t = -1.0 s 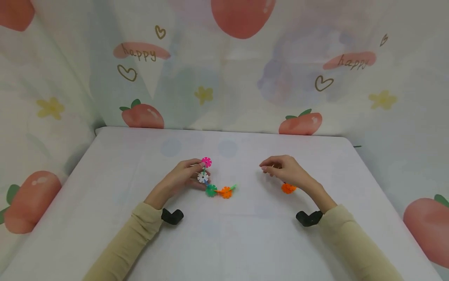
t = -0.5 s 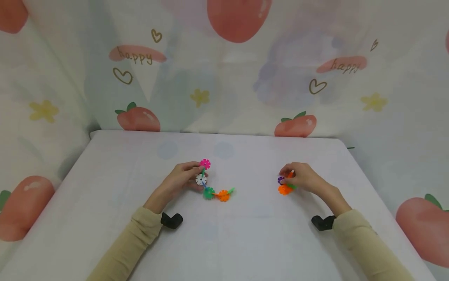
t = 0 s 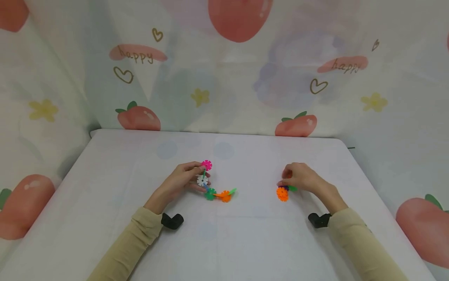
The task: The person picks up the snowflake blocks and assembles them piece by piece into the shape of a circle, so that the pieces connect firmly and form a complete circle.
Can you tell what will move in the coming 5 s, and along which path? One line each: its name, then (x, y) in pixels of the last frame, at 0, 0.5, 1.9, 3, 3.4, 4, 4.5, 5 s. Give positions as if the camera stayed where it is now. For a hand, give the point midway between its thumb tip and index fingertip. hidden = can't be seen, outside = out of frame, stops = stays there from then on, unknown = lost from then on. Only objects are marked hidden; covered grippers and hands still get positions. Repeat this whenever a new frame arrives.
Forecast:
purple snowflake block: (284, 187) (278, 181) (213, 166) (208, 165) (208, 165) stops
orange snowflake block: (281, 192) (281, 192) (281, 192) (281, 192) (277, 193) (257, 181) (228, 167) (215, 165)
right hand: (288, 181) (286, 177) (224, 165) (264, 174) (285, 188) (266, 179) (238, 165) (225, 162)

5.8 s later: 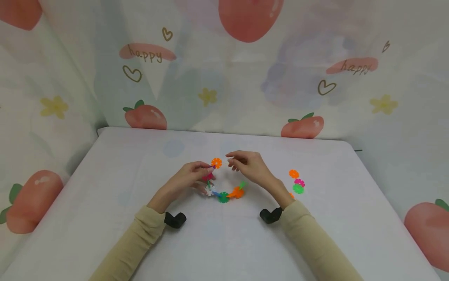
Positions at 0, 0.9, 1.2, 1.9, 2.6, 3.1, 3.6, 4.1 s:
purple snowflake block: (213, 168) (207, 174) (207, 175) stops
orange snowflake block: (292, 196) (292, 196) (289, 197) (271, 184) (235, 166) (223, 165) stops
right hand: (236, 160) (281, 184) (294, 194) (278, 183) (243, 165) (231, 167) stops

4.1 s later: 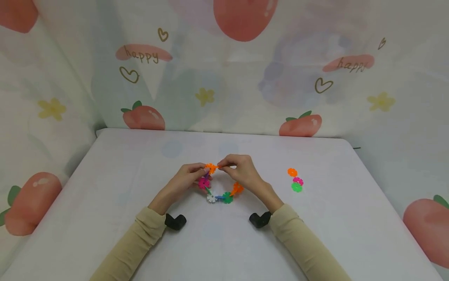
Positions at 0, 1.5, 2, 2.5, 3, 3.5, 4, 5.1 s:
orange snowflake block: (210, 169) (207, 173) (207, 173) (207, 174) (207, 175) (206, 175) (204, 178) (206, 180)
orange snowflake block: (219, 165) (213, 166) (213, 167) (213, 167) (213, 168) (212, 167) (212, 169) (211, 173)
orange snowflake block: (293, 172) (293, 172) (292, 172) (292, 173) (281, 170) (253, 164) (229, 164) (218, 167)
right hand: (227, 168) (293, 161) (301, 171) (299, 173) (288, 167) (261, 164) (237, 163) (238, 162)

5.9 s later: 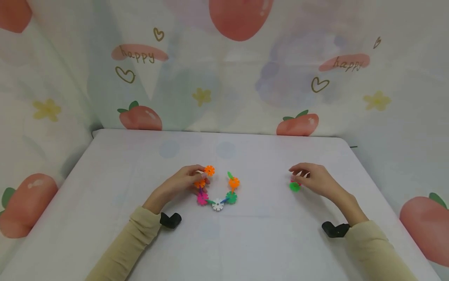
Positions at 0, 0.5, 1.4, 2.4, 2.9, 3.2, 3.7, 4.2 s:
purple snowflake block: (201, 191) (202, 194) (203, 196) (205, 196) (204, 196) (204, 196) (203, 202) (202, 203)
orange snowflake block: (200, 183) (200, 186) (200, 188) (202, 188) (202, 187) (201, 187) (199, 194) (199, 195)
orange snowflake block: (209, 170) (208, 172) (208, 175) (209, 174) (209, 173) (208, 174) (205, 181) (205, 182)
pink snowflake block: (294, 180) (295, 184) (256, 172) (218, 170) (216, 169) (216, 170) (212, 174) (213, 175)
light green snowflake block: (295, 187) (295, 187) (295, 187) (295, 187) (295, 187) (295, 187) (282, 185) (275, 184)
right hand: (298, 175) (302, 184) (265, 172) (226, 172) (226, 170) (225, 170) (265, 172) (284, 183)

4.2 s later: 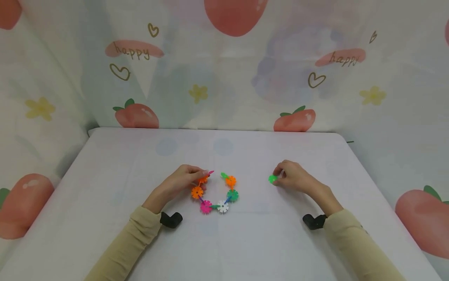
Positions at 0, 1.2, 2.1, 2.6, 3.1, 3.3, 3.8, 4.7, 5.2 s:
purple snowflake block: (201, 200) (202, 199) (201, 199) (200, 205) (199, 202) (200, 204) (197, 207) (202, 210) hidden
orange snowflake block: (197, 193) (197, 192) (197, 192) (196, 196) (195, 195) (195, 197) (194, 200) (196, 204) (196, 204)
orange snowflake block: (203, 180) (204, 179) (204, 178) (201, 183) (200, 182) (201, 184) (200, 188) stops
pink snowflake block: (210, 173) (211, 172) (209, 172) hidden hidden hidden hidden (207, 184) (206, 185)
light green snowflake block: (273, 180) (219, 170) (213, 167) (214, 170) (214, 170) (214, 171) (216, 176) (216, 189) (216, 195)
left hand: (216, 176) (217, 174) (217, 173) (217, 175) (217, 174) (217, 175) (217, 180) (215, 208) (213, 213)
right hand: (281, 179) (229, 168) (223, 166) (234, 180) (232, 178) (231, 178) (231, 179) (237, 213) (233, 214)

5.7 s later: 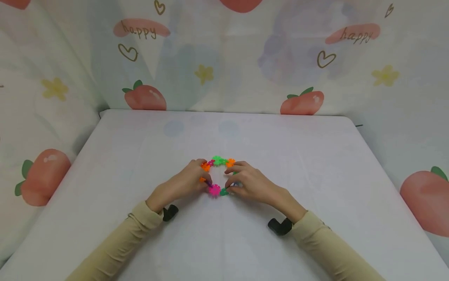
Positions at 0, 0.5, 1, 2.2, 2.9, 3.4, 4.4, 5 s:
multicolored snowflake block chain: (219, 178) (219, 178) (219, 178) (217, 179) (217, 178) (217, 177) (219, 174) (224, 160)
orange snowflake block: (203, 180) hidden hidden hidden hidden hidden hidden (210, 162)
orange snowflake block: (206, 166) (207, 167) (208, 167) (205, 168) (205, 168) (205, 167) (206, 164) (211, 150)
pink snowflake block: (211, 162) (211, 164) (211, 163) (208, 164) (208, 164) (208, 164) (209, 161) (215, 147)
light green snowflake block: (218, 161) (217, 160) (217, 161) (214, 162) (215, 161) (214, 161) (215, 159) (221, 145)
left hand: (218, 187) (217, 188) (217, 186) (214, 188) (215, 187) (215, 186) (215, 183) (224, 167)
right hand: (236, 190) (234, 191) (233, 190) (234, 191) (234, 187) (233, 186) (231, 184) (238, 170)

